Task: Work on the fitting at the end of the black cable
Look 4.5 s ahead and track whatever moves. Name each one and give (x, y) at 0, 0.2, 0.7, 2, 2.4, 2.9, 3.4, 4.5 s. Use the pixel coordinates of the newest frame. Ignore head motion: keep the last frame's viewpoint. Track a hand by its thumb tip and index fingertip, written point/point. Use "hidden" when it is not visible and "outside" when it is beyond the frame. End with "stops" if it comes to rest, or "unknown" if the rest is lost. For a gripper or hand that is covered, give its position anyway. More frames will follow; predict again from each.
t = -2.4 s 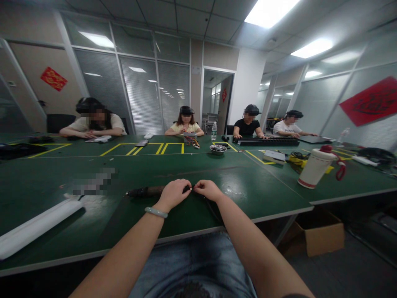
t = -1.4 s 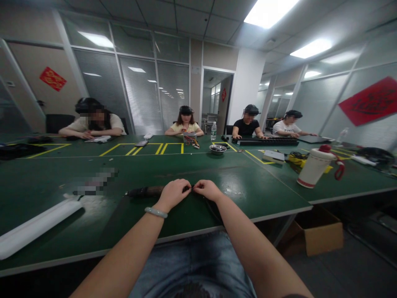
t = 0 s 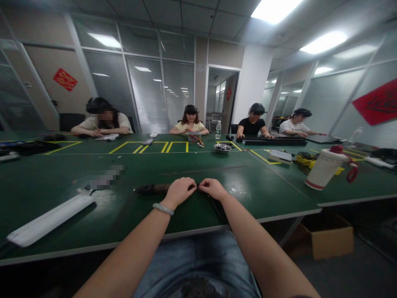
black electric screwdriver with cable: (162, 190) (162, 190) (163, 189) (259, 174) (284, 176) (281, 176) stops
right hand: (200, 189)/(201, 188) (200, 188)/(200, 188) (199, 189)/(199, 188) (281, 187)/(284, 190) (283, 187)/(287, 190) (283, 188)/(290, 190) (284, 188)/(290, 190) (285, 192)/(291, 185)

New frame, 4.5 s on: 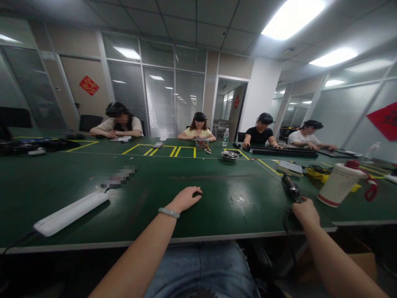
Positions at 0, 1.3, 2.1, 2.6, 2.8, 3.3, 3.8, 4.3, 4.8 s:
black electric screwdriver with cable: (290, 188) (237, 208) (223, 199) (206, 205) (206, 205) (205, 203) (198, 196) (195, 197) (195, 197)
left hand: (201, 197)/(202, 193) (203, 191)/(201, 181) (209, 200)/(211, 186) (214, 221)/(214, 204) (215, 219)/(213, 204) (215, 214)/(211, 202) (210, 202)/(203, 195) (207, 206)/(203, 196) (207, 207)/(203, 197)
right hand: (296, 205)/(302, 199) (265, 240)/(255, 229) (235, 211)/(238, 204) (224, 221)/(222, 206) (244, 234)/(247, 218) (257, 255)/(252, 270) (269, 230)/(267, 228) (267, 243)/(267, 248) (243, 260)/(240, 243)

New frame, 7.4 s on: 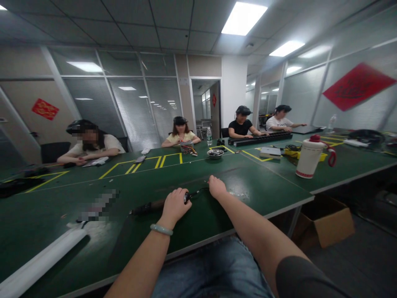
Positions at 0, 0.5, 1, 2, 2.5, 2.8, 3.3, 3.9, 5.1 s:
right hand: (209, 182)/(209, 182) (201, 193)/(199, 192) (201, 196)/(198, 195) (199, 198)/(197, 198) (197, 199)/(196, 200) (200, 194)/(200, 195) (204, 192)/(202, 195) (202, 196)/(195, 195) (195, 198)/(195, 195)

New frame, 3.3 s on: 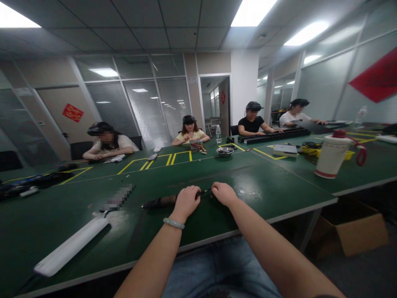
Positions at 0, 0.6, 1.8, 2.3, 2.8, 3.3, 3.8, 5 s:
right hand: (214, 189)/(213, 192) (212, 193)/(205, 191) (205, 194)/(205, 192) (209, 195)/(211, 197) stops

